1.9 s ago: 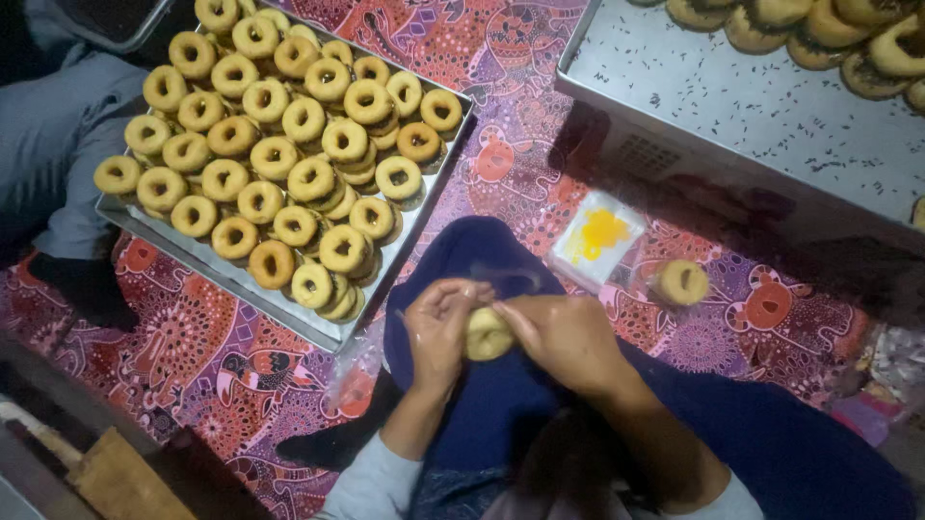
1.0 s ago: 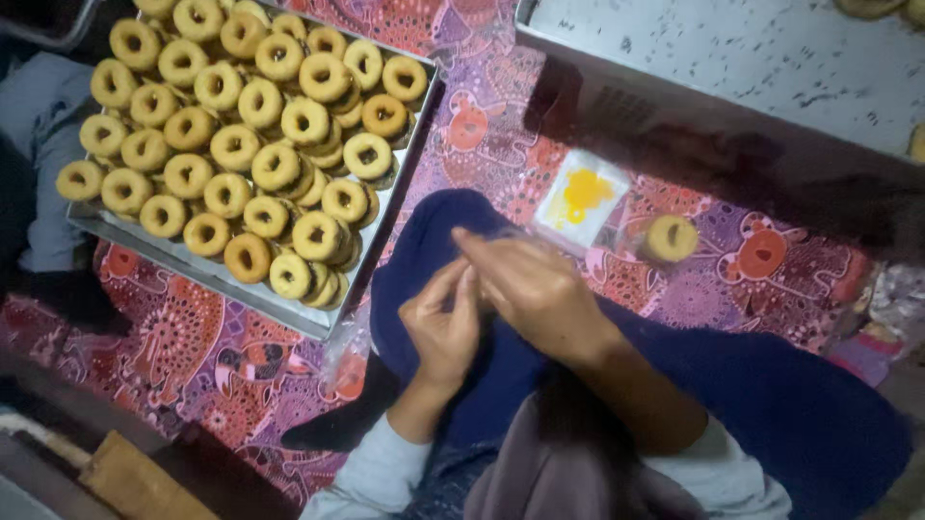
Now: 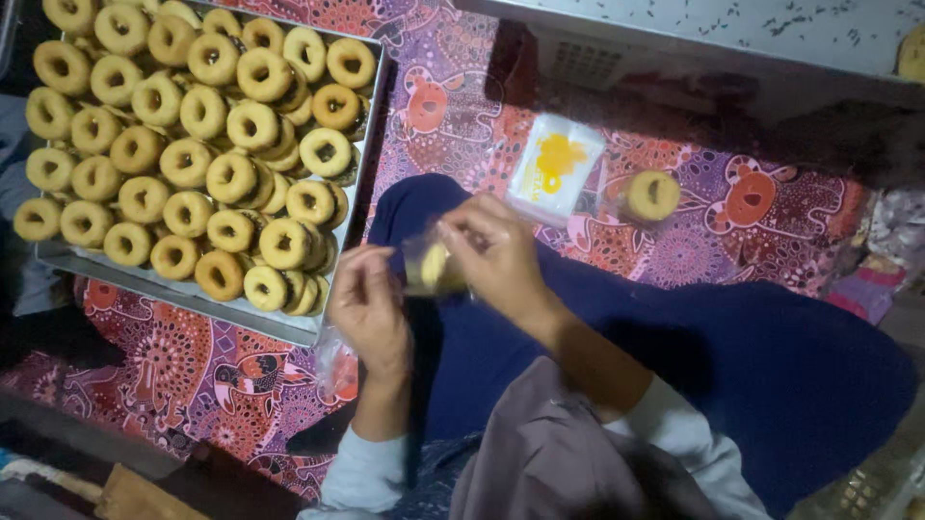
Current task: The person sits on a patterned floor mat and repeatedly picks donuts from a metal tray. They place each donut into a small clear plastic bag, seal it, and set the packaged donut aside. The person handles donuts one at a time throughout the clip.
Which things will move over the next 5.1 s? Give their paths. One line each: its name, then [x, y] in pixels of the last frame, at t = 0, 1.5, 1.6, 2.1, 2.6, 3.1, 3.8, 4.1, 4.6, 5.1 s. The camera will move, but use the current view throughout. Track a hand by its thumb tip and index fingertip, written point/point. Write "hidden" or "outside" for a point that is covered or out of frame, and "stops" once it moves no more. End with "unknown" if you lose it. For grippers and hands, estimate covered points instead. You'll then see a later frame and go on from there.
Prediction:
donut in clear bag: [432, 266] [518, 280] [598, 250] [663, 227] [722, 205] stops
chocolate sprinkle donut: hidden hidden hidden hidden outside outside outside outside [697, 224] [489, 246]
clear bag with yellow logo: [556, 166] [556, 166] [556, 166] [556, 166] [615, 176] [618, 150] [579, 128] [587, 111] [578, 138] [540, 141]
left hand: [379, 258]/[390, 256] [501, 286]/[490, 296] [574, 249]/[565, 247] [617, 143]/[607, 133] [605, 152]/[602, 137] [628, 222]/[579, 146] [539, 100]/[560, 91] [547, 92]/[587, 82] [520, 123]/[563, 93] [572, 191]/[591, 168]
right hand: [449, 231]/[449, 225] [548, 283]/[555, 253] [599, 247]/[628, 204] [697, 165]/[748, 129] [704, 184]/[728, 160] [634, 207]/[654, 157] outside outside [646, 228]/[668, 177] [553, 208]/[580, 152]

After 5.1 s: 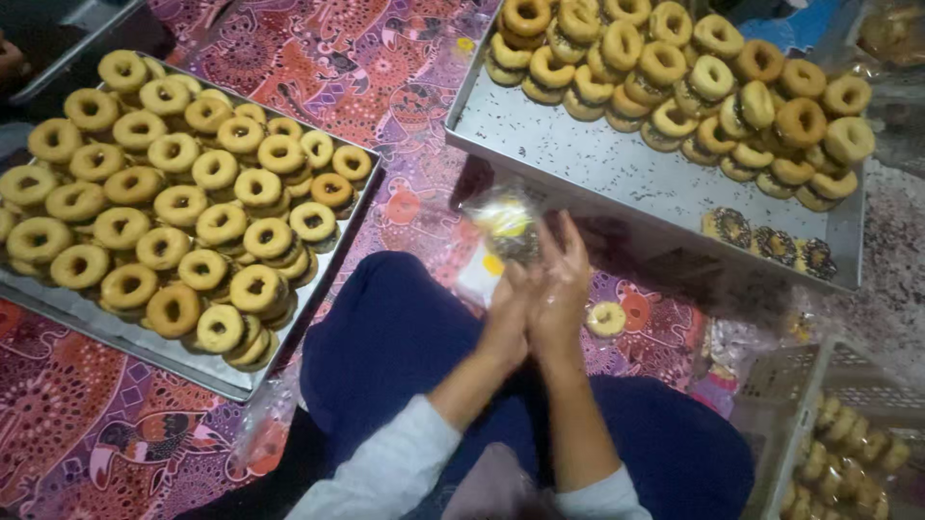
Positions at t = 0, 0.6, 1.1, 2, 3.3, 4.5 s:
chocolate sprinkle donut: [510, 234] [425, 351] [425, 345] [436, 292] [697, 365] hidden
clear bag with yellow logo: [504, 224] [430, 346] [431, 342] [416, 303] [683, 375] hidden
clear bag with yellow logo: [484, 272] [484, 272] [484, 272] [484, 272] [484, 272] [525, 263]
left hand: [524, 262]/[535, 254] [407, 329]/[413, 325] [415, 340]/[419, 330] [369, 315]/[371, 329] [665, 366]/[705, 334] [516, 258]/[520, 245]
right hand: [512, 270]/[535, 232] [450, 340]/[440, 324] [447, 299]/[443, 277] [444, 312]/[446, 317] [689, 373]/[673, 351] [554, 264]/[560, 218]

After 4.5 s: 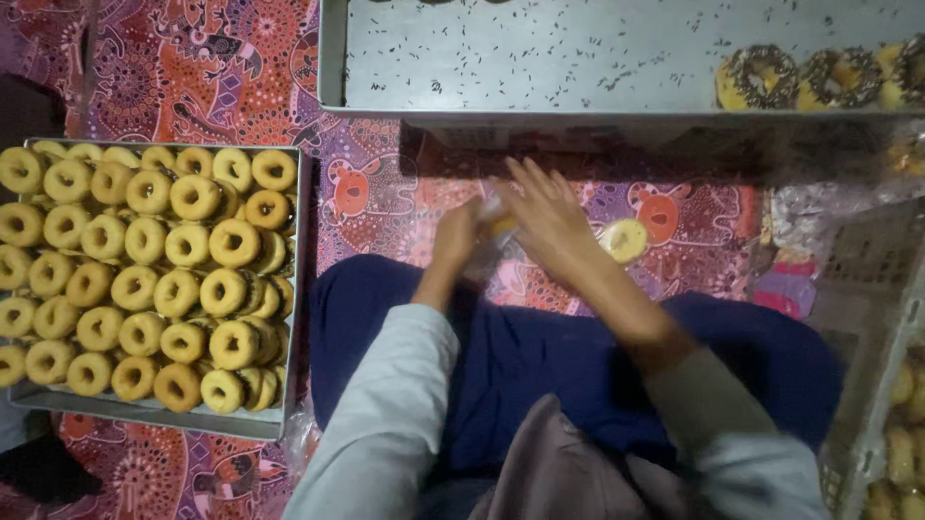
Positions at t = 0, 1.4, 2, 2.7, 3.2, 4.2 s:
chocolate sprinkle donut: [756, 78] [756, 78] [756, 78] [640, 58] [486, 184] [402, 393]
clear bag with yellow logo: [496, 227] [513, 232] [479, 179] [460, 160] [465, 171] [403, 379]
left hand: [488, 218]/[488, 200] [494, 190]/[490, 174] [476, 166]/[466, 162] [429, 148]/[451, 142] [465, 204]/[490, 172] [387, 361]/[390, 344]
right hand: [518, 232]/[499, 179] [531, 223]/[530, 199] [660, 107]/[695, 97] [620, 114]/[658, 33] [481, 203]/[503, 153] [384, 375]/[355, 352]

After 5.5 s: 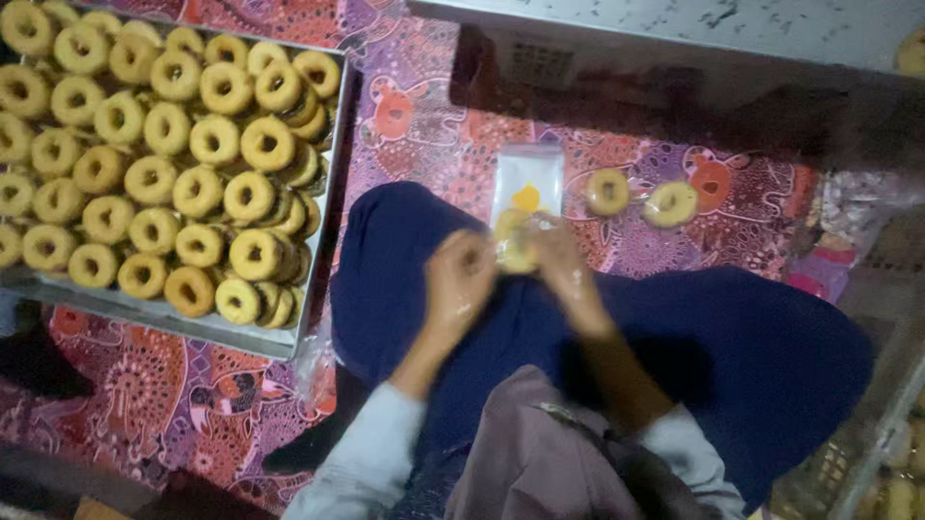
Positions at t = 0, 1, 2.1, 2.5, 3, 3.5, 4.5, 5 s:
donut in clear bag: [607, 192] [588, 210] [690, 304] outside hidden hidden hidden hidden
chocolate sprinkle donut: [516, 241] [597, 196] [722, 290] outside hidden hidden outside outside
chocolate sprinkle donut: [919, 40] [919, 40] [919, 40] [919, 40] [919, 40] [919, 40] [919, 40] [813, 47]
clear bag with yellow logo: [516, 241] [596, 196] [724, 288] outside hidden hidden outside outside
clear bag with yellow logo: [528, 188] [528, 188] [528, 188] [528, 188] [529, 200] [540, 192] [543, 131] [502, 127]
left hand: [485, 253]/[479, 259] [566, 172]/[577, 181] [704, 276]/[676, 294] [538, 186]/[526, 186] [510, 191]/[514, 167] [535, 191]/[531, 170] [551, 103]/[529, 60] [470, 101]/[497, 95]
right hand: [526, 231]/[526, 221] [593, 212]/[612, 180] [710, 303]/[739, 258] outside [913, 299]/outside [574, 153]/[607, 127] [767, 72]/[777, 44] [754, 108]/[812, 24]

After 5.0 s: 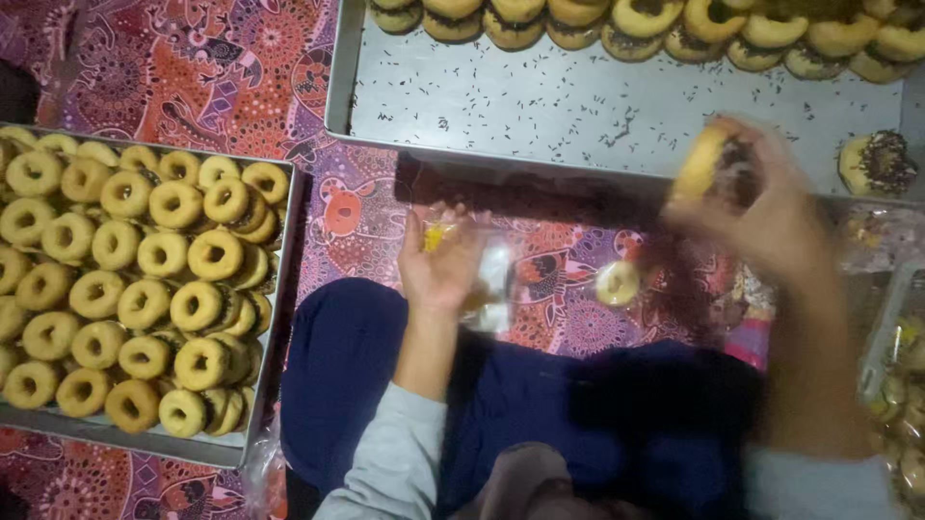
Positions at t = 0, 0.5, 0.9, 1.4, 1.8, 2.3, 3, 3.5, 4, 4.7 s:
donut in clear bag: [617, 283] [617, 283] [617, 283] [617, 283] [617, 283] [617, 283] [617, 283] [617, 283] [646, 279] [626, 348]
chocolate sprinkle donut: [718, 170] [485, 311] [456, 345] [345, 467] [350, 455] [348, 440] [371, 446] [382, 384] [649, 273] [637, 343]
clear bag with yellow logo: [442, 240] [446, 249] [461, 293] [383, 409] [390, 410] [367, 407] [383, 413] [392, 369] [646, 272] [632, 335]
left hand: [412, 213]/[437, 208] [458, 257]/[463, 221] [495, 404]/[465, 353] [340, 407]/[348, 397] [350, 415]/[357, 398] [288, 393]/[313, 359] [337, 409]/[347, 400] [365, 399]/[364, 406] [632, 269]/[616, 262] [623, 326]/[608, 281]
right hand: [675, 221]/[718, 143] [479, 318]/[492, 266] [494, 338]/[496, 278] [377, 442]/[370, 432] [381, 371]/[363, 339] [400, 391]/[390, 366] [387, 384]/[381, 386] [434, 380]/[437, 360] [661, 277]/[670, 264] [674, 365]/[706, 328]

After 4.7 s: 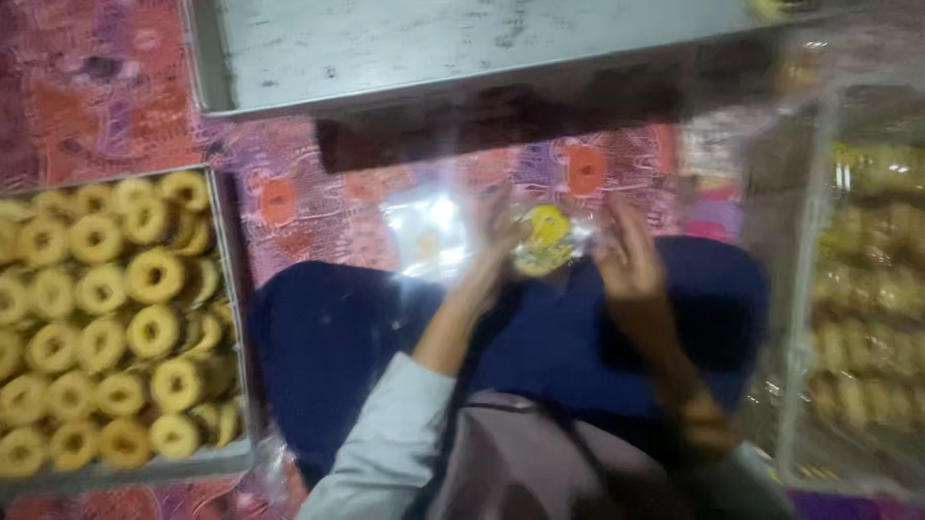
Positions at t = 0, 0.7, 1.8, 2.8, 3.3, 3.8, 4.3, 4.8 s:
donut in clear bag: [543, 248] [879, 322] hidden hidden hidden hidden hidden hidden
chocolate sprinkle donut: [543, 237] [877, 310] hidden [819, 293] stops
clear bag with yellow logo: [546, 234] [877, 307] hidden [820, 293] stops
clear bag with yellow logo: [428, 234] [428, 234] [442, 235] [481, 213] [484, 217] [504, 206] [499, 215] [499, 224]
left hand: [526, 225]/[509, 188] [357, 208]/[332, 187] [403, 197]/[391, 172] [476, 187]/[467, 181] [477, 189]/[474, 184] [480, 198]/[482, 189] [479, 194]/[475, 187] [472, 197]/[471, 186]
right hand: [583, 246]/[598, 198] [787, 254]/[822, 231] [446, 231]/[435, 207] [498, 188]/[505, 141] [503, 180]/[519, 134] [525, 162]/[521, 147] [513, 188]/[526, 161] [513, 219]/[521, 201]

